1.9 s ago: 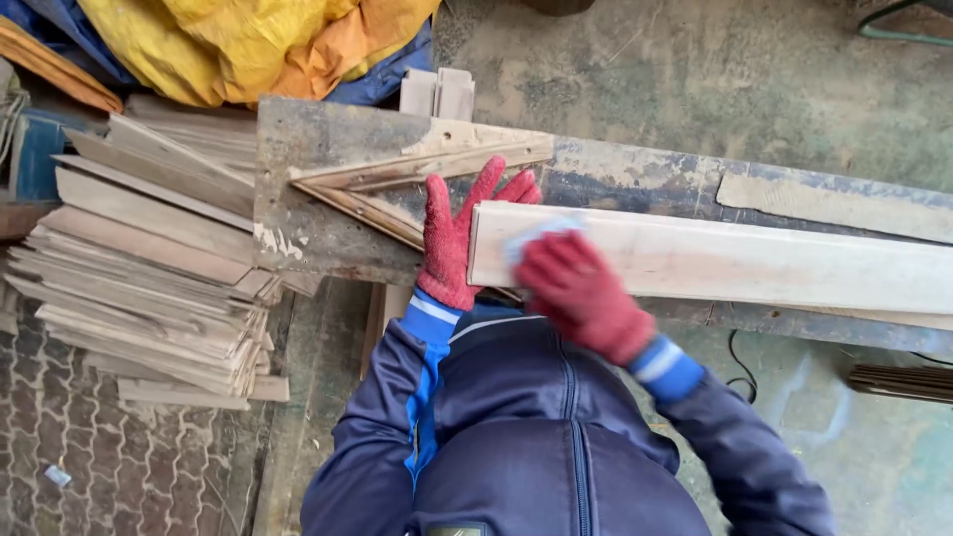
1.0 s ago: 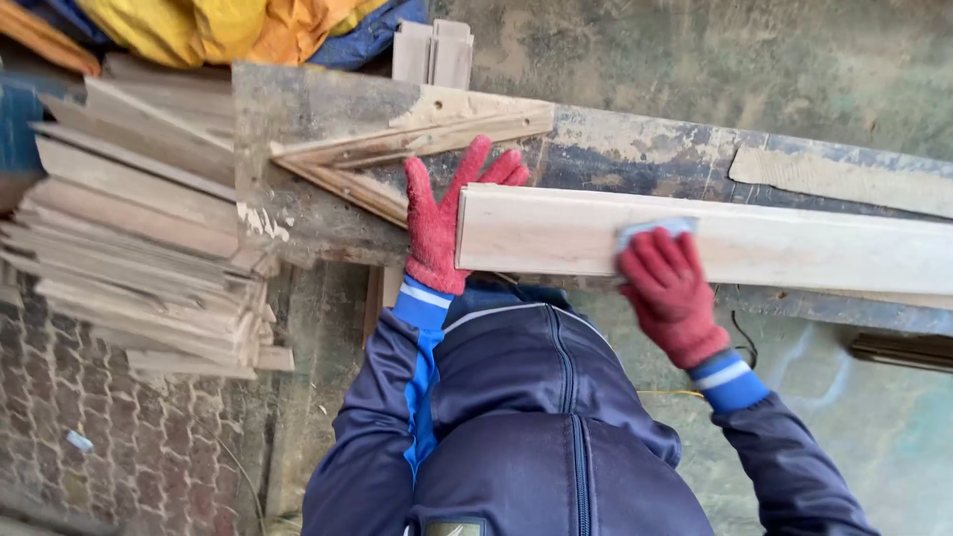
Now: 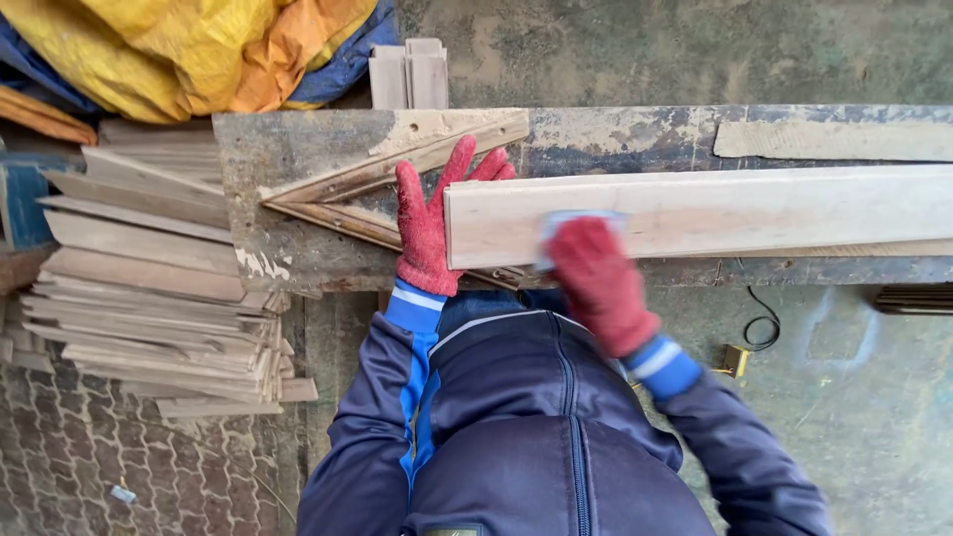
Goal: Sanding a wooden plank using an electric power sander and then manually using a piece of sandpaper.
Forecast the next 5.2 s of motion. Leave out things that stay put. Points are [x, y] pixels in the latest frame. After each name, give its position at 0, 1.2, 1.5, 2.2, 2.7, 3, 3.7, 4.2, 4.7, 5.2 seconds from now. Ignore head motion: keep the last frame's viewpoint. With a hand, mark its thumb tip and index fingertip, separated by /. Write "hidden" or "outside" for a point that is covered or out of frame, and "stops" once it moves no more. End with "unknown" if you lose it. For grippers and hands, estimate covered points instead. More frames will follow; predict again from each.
long pale wooden plank: [715, 211] [744, 218] [782, 217] [828, 217] [825, 213] [789, 219] [735, 225] [713, 229] [712, 233] [741, 230]
light blue sandpaper piece: [581, 229] [625, 200] [624, 201] [606, 224] [637, 218] [881, 204] [683, 216] [633, 230] [579, 236] [558, 229]
left hand: [396, 167]/[472, 140] [403, 184]/[477, 165] [467, 207]/[465, 203] [535, 212]/[520, 174] [535, 211]/[517, 173] [528, 212]/[510, 172] [485, 223]/[466, 184] stops
right hand: [559, 277]/[552, 241] [584, 255]/[594, 206] [615, 234]/[645, 201] [609, 244]/[637, 207] [650, 233]/[680, 198] [812, 208]/[852, 191] [652, 236]/[692, 211] [598, 251]/[640, 224] [561, 260]/[594, 228] [553, 252]/[576, 218]

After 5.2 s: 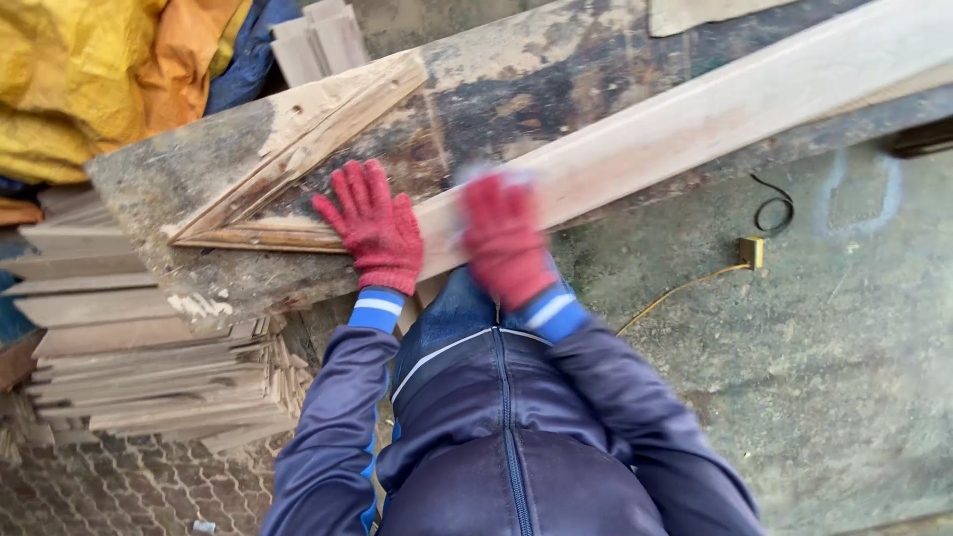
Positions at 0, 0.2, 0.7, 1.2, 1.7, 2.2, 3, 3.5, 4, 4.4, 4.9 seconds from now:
long pale wooden plank: [692, 124] [718, 111] [694, 114] [674, 125] [671, 130] [672, 129] [769, 81] [741, 95] [742, 92] [730, 101] [737, 94]
light blue sandpaper piece: [491, 183] [536, 167] [518, 164] [537, 175] [587, 167] [603, 144] [654, 118] [796, 35] outside outside outside
left hand: [404, 199]/[369, 164] [404, 199]/[368, 165] [396, 203]/[355, 174] [395, 203]/[354, 172] [398, 203]/[358, 171] [398, 202]/[358, 172] [528, 143]/[488, 103] [564, 123]/[529, 87] [557, 123]/[520, 90] stops
right hand: [496, 209]/[506, 165] [509, 235]/[498, 185] [517, 225]/[498, 184] [513, 241]/[498, 201] [544, 228]/[530, 193] [555, 199]/[549, 164] [638, 158]/[650, 110] [771, 72]/[805, 18] [883, 29]/outside [870, 64]/[896, 17] [839, 65]/[869, 10]

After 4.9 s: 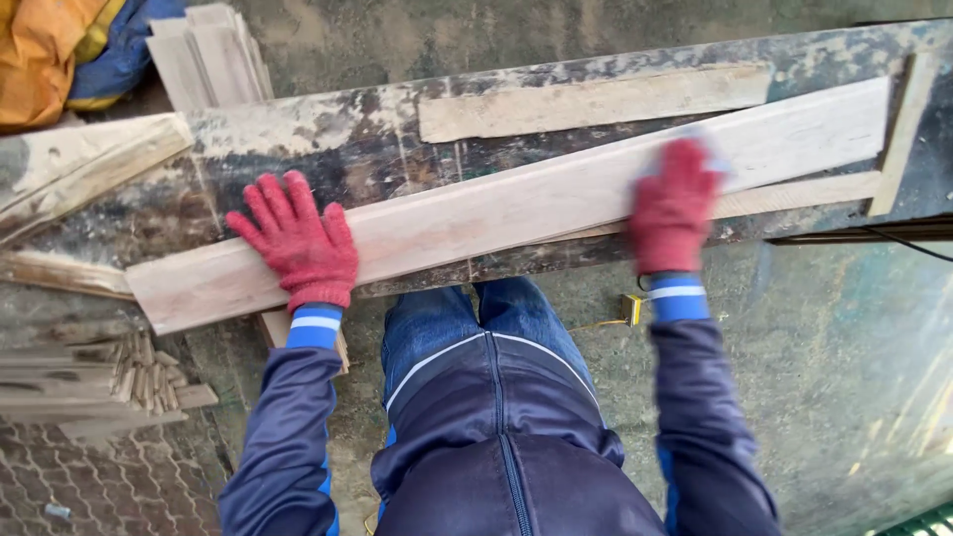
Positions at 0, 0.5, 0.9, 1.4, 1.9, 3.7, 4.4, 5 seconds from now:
long pale wooden plank: [514, 205] [508, 208] [468, 225] [451, 226] [444, 232] [310, 273] [251, 294] [270, 291]
light blue sandpaper piece: [689, 152] [468, 201] [416, 222] [397, 224] [388, 231] [290, 253] [157, 262] [252, 232]
left hand: [338, 209]/[291, 177] [334, 210]/[289, 177] [336, 211]/[294, 176] [335, 212]/[295, 178] [334, 216]/[290, 183] [151, 270]/[140, 269] [140, 271]/[74, 277] [137, 267]/[76, 267]
right hand: [607, 195]/[632, 152] [446, 262]/[435, 217] [419, 263]/[409, 222] [408, 271]/[392, 235] [399, 282]/[376, 249] [342, 309]/[293, 295] [219, 324]/[171, 305] [278, 296]/[246, 260]

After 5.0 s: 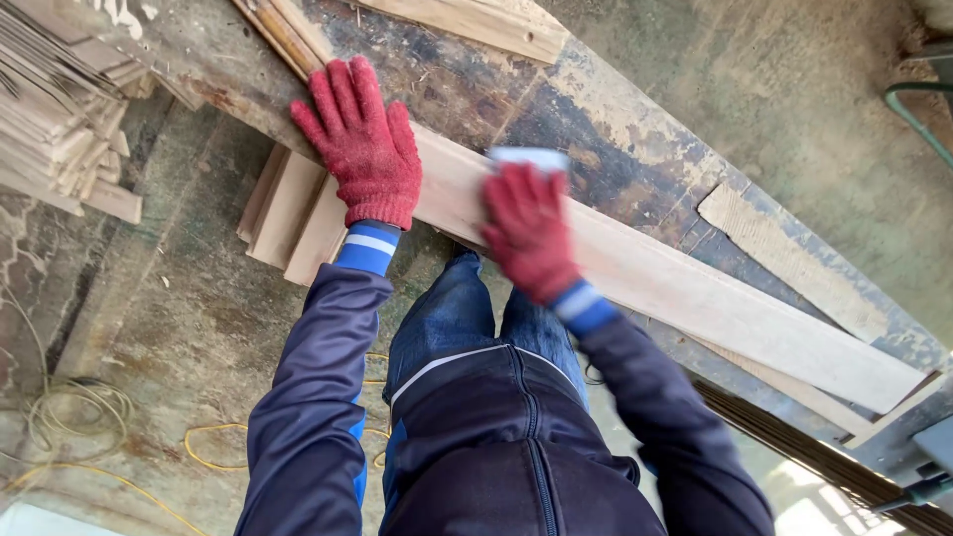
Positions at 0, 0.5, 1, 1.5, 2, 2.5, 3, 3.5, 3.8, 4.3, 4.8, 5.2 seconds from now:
long pale wooden plank: [614, 261] [632, 265] [627, 267] [621, 267] [621, 267] [630, 266] [602, 245] [555, 240] [532, 233] [523, 231] [517, 233] [548, 244]
light blue sandpaper piece: [527, 162] [651, 242] [488, 142] [451, 126] [616, 213] [563, 194] [540, 182] [474, 150] [407, 117] [427, 127] [436, 139] [585, 208]
left hand: [403, 106]/[359, 61] [406, 109]/[359, 64] [361, 115]/[309, 84] [361, 117]/[311, 87] [375, 120]/[336, 88] [556, 207]/[559, 209] [410, 134]/[353, 119] [387, 154]/[340, 135] [378, 158]/[331, 138] [381, 157]/[338, 135] [379, 153]/[339, 129] [382, 151]/[341, 126]
right hand: [490, 229]/[498, 180] [582, 271]/[608, 232] [445, 209]/[445, 154] [422, 194]/[422, 139] [599, 251]/[614, 210] [575, 236]/[566, 196] [546, 198]/[551, 175] [484, 173]/[487, 149] [421, 146]/[430, 130] [436, 148]/[435, 129] [438, 152]/[437, 136] [577, 216]/[575, 199]

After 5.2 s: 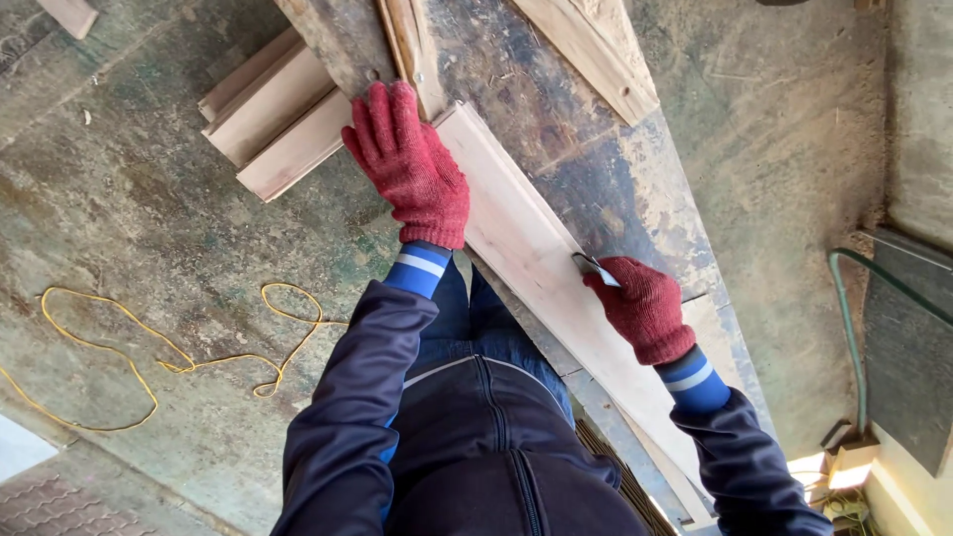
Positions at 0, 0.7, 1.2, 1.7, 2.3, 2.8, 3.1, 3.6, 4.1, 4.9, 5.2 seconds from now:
long pale wooden plank: [566, 305] [614, 340] [628, 358] [630, 365] [654, 403] [663, 411] [649, 405] [645, 402] [652, 397] [648, 399] [657, 410]
light blue sandpaper piece: [596, 270] [606, 293] [628, 320] [639, 331] [683, 385] [679, 399] [716, 451] [702, 439] [661, 395] [668, 417] [578, 330]
left hand: [430, 125]/[402, 82] [424, 117]/[397, 76] [411, 108]/[386, 72] [412, 108]/[390, 70] [467, 138]/[427, 90] [633, 273]/[621, 232] [618, 264]/[604, 222] [542, 232]/[544, 170] [555, 213]/[558, 158] [559, 221]/[560, 165] [553, 218]/[553, 159]
right hand: [586, 273]/[591, 257] [609, 303]/[611, 285] [631, 330]/[634, 317] [637, 340]/[643, 327] [682, 392]/[691, 384] [682, 405]/[683, 396] [711, 459]/[724, 451] [672, 426]/[698, 423] [620, 388]/[649, 378] [648, 413]/[674, 422] [551, 351]/[606, 335]

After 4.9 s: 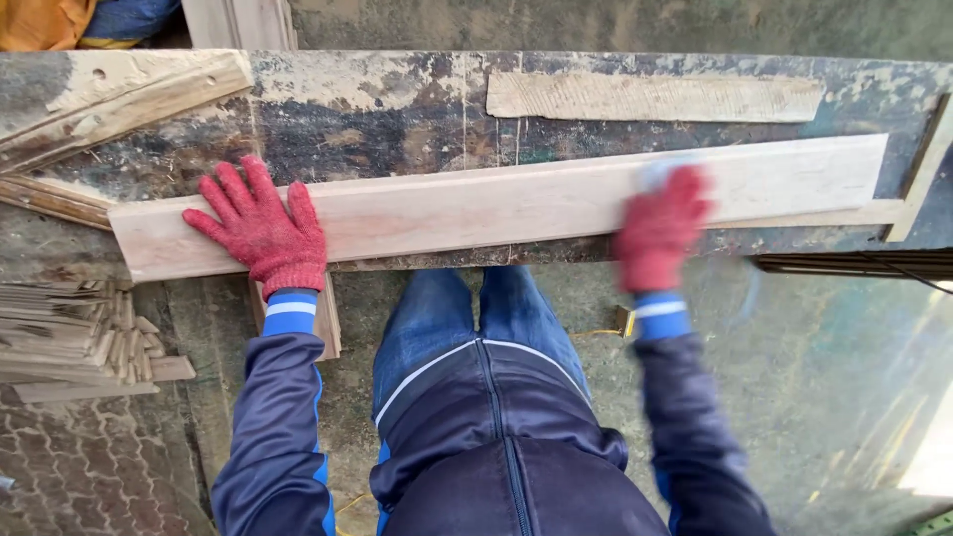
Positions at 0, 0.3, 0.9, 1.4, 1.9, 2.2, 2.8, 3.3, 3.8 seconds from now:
long pale wooden plank: [514, 204] [523, 202] [456, 197] [466, 202] [466, 208] [450, 205] [459, 204] [456, 208] [447, 209]
light blue sandpaper piece: [670, 176] [452, 218] [393, 198] [374, 212] [277, 229] [507, 191] [403, 181] [397, 201] [373, 209]
left hand: [301, 183]/[248, 156] [296, 186]/[241, 159] [191, 195]/[132, 153] [192, 197]/[135, 155] stops
right hand: [647, 196]/[685, 172] [457, 255]/[477, 195] [374, 228]/[385, 180] [359, 259]/[376, 199] [295, 267]/[310, 205] [464, 206]/[523, 193] [391, 208]/[423, 174] [383, 220]/[414, 190] [365, 225]/[401, 188]

